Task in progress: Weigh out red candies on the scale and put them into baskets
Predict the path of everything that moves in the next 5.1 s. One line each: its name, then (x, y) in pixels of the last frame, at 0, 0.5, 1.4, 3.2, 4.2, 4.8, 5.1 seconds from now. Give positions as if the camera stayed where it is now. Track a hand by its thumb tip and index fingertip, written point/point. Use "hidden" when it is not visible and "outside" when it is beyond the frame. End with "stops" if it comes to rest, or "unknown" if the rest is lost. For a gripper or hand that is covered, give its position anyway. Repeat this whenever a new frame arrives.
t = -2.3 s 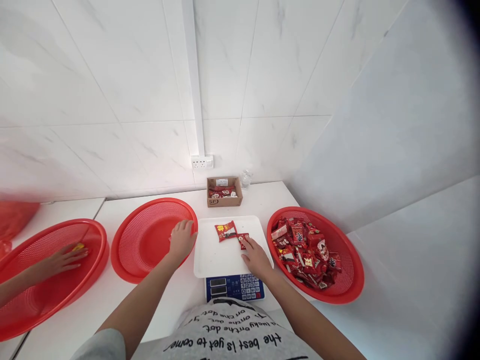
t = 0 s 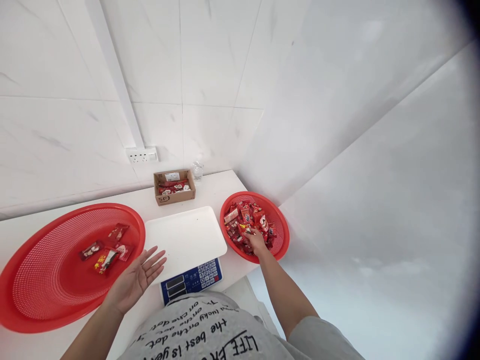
red and yellow candy packet: hidden (250, 217) (190, 238) stops
large red candy packet: hidden hidden hidden hidden (242, 225) (205, 236) (203, 247)
left hand: (150, 253)/(158, 246) (160, 257)/(166, 252) (172, 249)/(163, 234) (187, 268)/(188, 253) (183, 271)/(183, 257) (179, 273)/(178, 250) (185, 276)/(188, 254)

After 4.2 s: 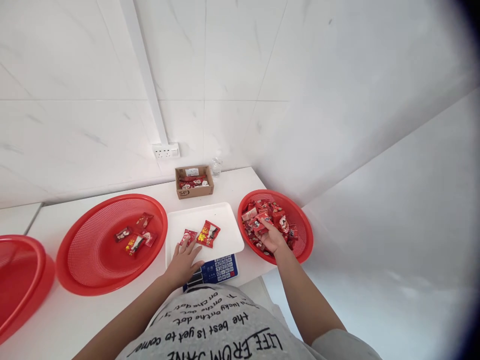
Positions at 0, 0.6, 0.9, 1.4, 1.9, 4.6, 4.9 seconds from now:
large red candy packet: (261, 222) (223, 229) (221, 240) (208, 242) (204, 244) stops
left hand: (201, 261)/(202, 248) (198, 262)/(197, 240) (203, 266)/(206, 245) (198, 264)/(199, 242) (202, 269)/(205, 250) (208, 249)/(202, 230) (204, 252)/(196, 231)
right hand: (259, 219)/(260, 217) (216, 228)/(216, 228) (211, 240)/(212, 236) (209, 247)/(205, 242) (213, 242)/(210, 227) (232, 239)/(237, 225) (210, 247)/(210, 231)

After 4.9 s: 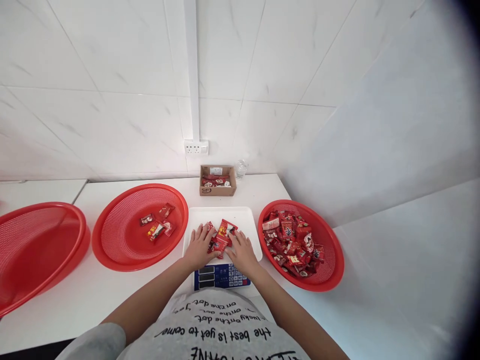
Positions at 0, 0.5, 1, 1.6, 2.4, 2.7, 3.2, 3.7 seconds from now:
red and yellow candy packet: (227, 229) (227, 229) (227, 229) (227, 229) (227, 229) (227, 229) (227, 229) (218, 217)
large red candy packet: (219, 244) (219, 244) (219, 244) (219, 244) (226, 240) (226, 236) (223, 238) (226, 233)
left hand: (219, 252)/(214, 229) (217, 252)/(216, 228) (216, 251)/(218, 230) (208, 239)/(211, 228) (221, 244)/(220, 227) (206, 245)/(212, 224) (220, 250)/(223, 229) (224, 242)/(225, 225)
right hand: (227, 248)/(228, 232) (227, 244)/(224, 229) (237, 246)/(231, 235) (238, 246)/(231, 235) (227, 247)/(228, 229) (229, 242)/(232, 229) (230, 241)/(231, 228) (241, 247)/(239, 239)

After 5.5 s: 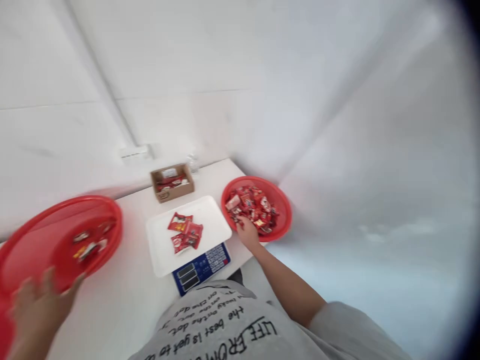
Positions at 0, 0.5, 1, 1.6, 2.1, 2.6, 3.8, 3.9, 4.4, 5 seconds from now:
red plastic basket: outside outside outside outside outside (64, 335) (83, 283) stops
red and yellow candy packet: (180, 222) (180, 222) (180, 222) (180, 222) (180, 222) (180, 222) (180, 222) (180, 222) (182, 223) (161, 226)
red and white candy packet: (179, 243) (179, 243) (179, 243) (179, 243) (179, 243) (179, 243) (165, 240) (157, 243) (111, 259) (111, 259)
large red candy packet: (193, 235) (193, 235) (193, 235) (193, 235) (193, 235) (193, 235) (193, 235) (193, 235) (198, 235) (169, 225)

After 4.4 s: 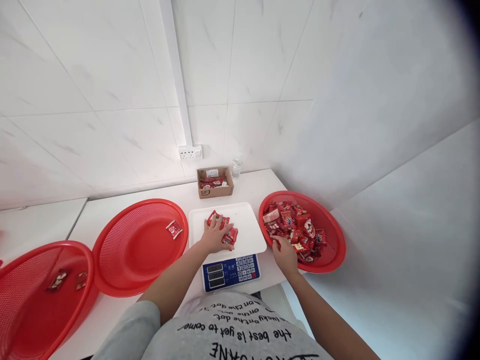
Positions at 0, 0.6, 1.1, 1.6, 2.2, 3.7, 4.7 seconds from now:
red and yellow candy packet: (217, 220) (200, 218) (162, 228) stops
large red candy packet: (230, 236) (206, 219) (171, 232) stops
small red candy: hidden hidden (282, 237) (229, 236) (224, 235) stops
red candy with white label: hidden hidden hidden hidden hidden (309, 220) (252, 214)
left hand: (234, 250)/(232, 224) (202, 223)/(204, 215) (194, 246)/(192, 235) (228, 256)/(231, 238) (220, 245)/(225, 236) (218, 255)/(221, 248) (224, 257)/(228, 241)
right hand: (275, 241)/(271, 237) (275, 241)/(271, 237) (277, 235)/(277, 231) (253, 232)/(252, 218) (271, 242)/(282, 226) (302, 223)/(305, 220) (247, 221)/(248, 219)

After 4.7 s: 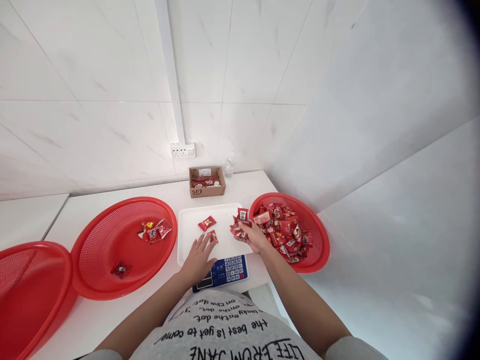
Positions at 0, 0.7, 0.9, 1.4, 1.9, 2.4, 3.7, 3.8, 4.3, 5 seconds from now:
small red candy: (213, 237) hidden hidden hidden hidden hidden (202, 241) (207, 244) stops
red candy with cream picture: (207, 223) (207, 223) (207, 223) (207, 223) hidden hidden hidden (197, 235) stops
orange-red candy packet: (236, 231) (229, 243) (229, 243) (229, 243) (229, 243) (224, 242) (217, 241) stops
red candy with white label: (242, 215) (240, 219) (233, 225) (224, 212) (224, 212) (215, 219) (209, 225) stops
left hand: (212, 258)/(217, 241) (223, 255)/(228, 239) (228, 259)/(231, 245) (214, 249)/(215, 234) (231, 240)/(227, 219) (222, 235)/(222, 227) (203, 241)/(202, 228) (197, 243)/(196, 235) (206, 252)/(208, 244) (196, 251)/(198, 247)
right hand: (237, 222)/(238, 220) (238, 225)/(238, 225) (234, 229)/(234, 226) (236, 228)/(237, 224) (270, 237)/(271, 234) (266, 239)/(265, 236) (270, 239)/(269, 237) (269, 239)/(269, 237) (268, 239)/(271, 234) (284, 232)/(287, 228)

